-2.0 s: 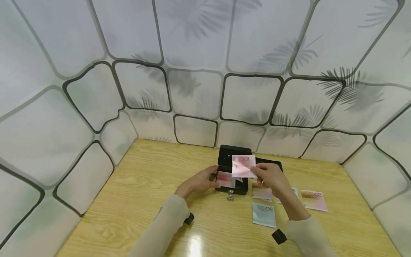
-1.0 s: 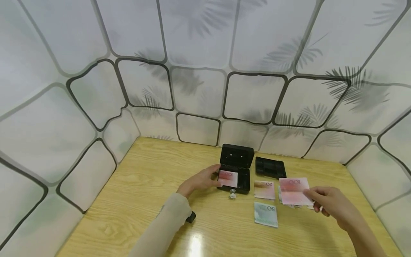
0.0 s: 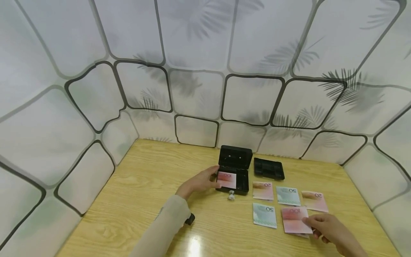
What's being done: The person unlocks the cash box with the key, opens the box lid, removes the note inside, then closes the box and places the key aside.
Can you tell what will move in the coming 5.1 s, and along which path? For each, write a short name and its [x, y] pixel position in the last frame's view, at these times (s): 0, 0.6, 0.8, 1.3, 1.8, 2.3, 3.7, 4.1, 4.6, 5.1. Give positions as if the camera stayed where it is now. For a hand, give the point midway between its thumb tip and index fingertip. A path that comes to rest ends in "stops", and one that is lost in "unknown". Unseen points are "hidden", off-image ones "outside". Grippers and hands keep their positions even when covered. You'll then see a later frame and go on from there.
right hand: [305, 224] [300, 226] [300, 226] [300, 224] [305, 218] [286, 193] [237, 179] [236, 180] [235, 177] [232, 181]

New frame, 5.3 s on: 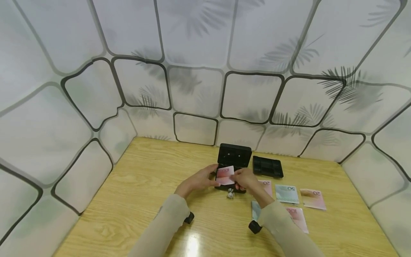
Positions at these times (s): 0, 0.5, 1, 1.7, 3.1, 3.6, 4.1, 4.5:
pink 100 banknote: [225, 176] [229, 173] [236, 167] [262, 172] [336, 209] [328, 216] [321, 223] [322, 224]
right hand: [232, 179] [237, 177] [244, 172] [272, 177] [344, 213] unknown

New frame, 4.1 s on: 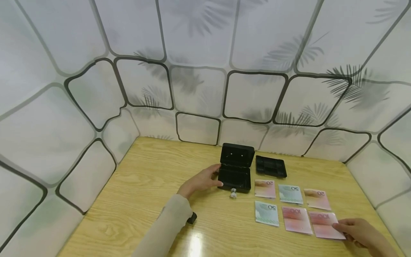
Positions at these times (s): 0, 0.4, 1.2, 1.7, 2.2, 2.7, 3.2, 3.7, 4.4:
right hand: [332, 227] [334, 228] [336, 218] [326, 186] [300, 171] [289, 166] [282, 166] [278, 168] [278, 169]

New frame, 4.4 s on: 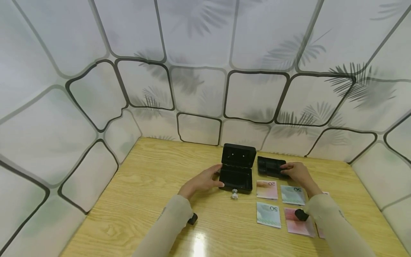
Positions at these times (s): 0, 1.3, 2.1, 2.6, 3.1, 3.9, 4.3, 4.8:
black coin tray: [273, 167] [280, 159] [267, 167] [249, 174] [239, 174] [236, 176] stops
right hand: [280, 170] [288, 163] [274, 169] [259, 175] [249, 175] [247, 176] stops

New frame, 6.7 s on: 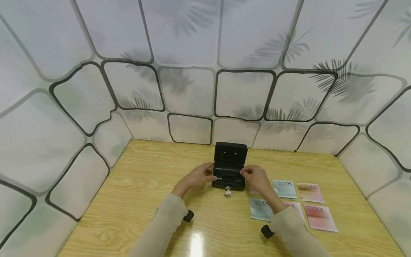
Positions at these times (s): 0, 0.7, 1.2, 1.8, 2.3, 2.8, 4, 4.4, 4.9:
black cash box with hinged lid: [229, 166] [229, 166] [229, 166] [229, 168] [230, 170] [230, 174] stops
left hand: [215, 169] [212, 149] [212, 140] [217, 143] [219, 147] [219, 157] [218, 174] stops
right hand: [241, 172] [249, 151] [248, 145] [245, 147] [245, 150] [245, 158] [242, 177] stops

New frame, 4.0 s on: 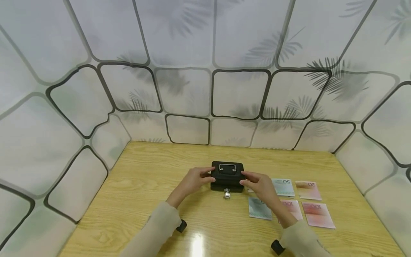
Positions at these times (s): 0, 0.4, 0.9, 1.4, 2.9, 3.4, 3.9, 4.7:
right hand: [240, 176] [239, 178] [238, 177] [240, 177] [224, 195] [224, 195] stops

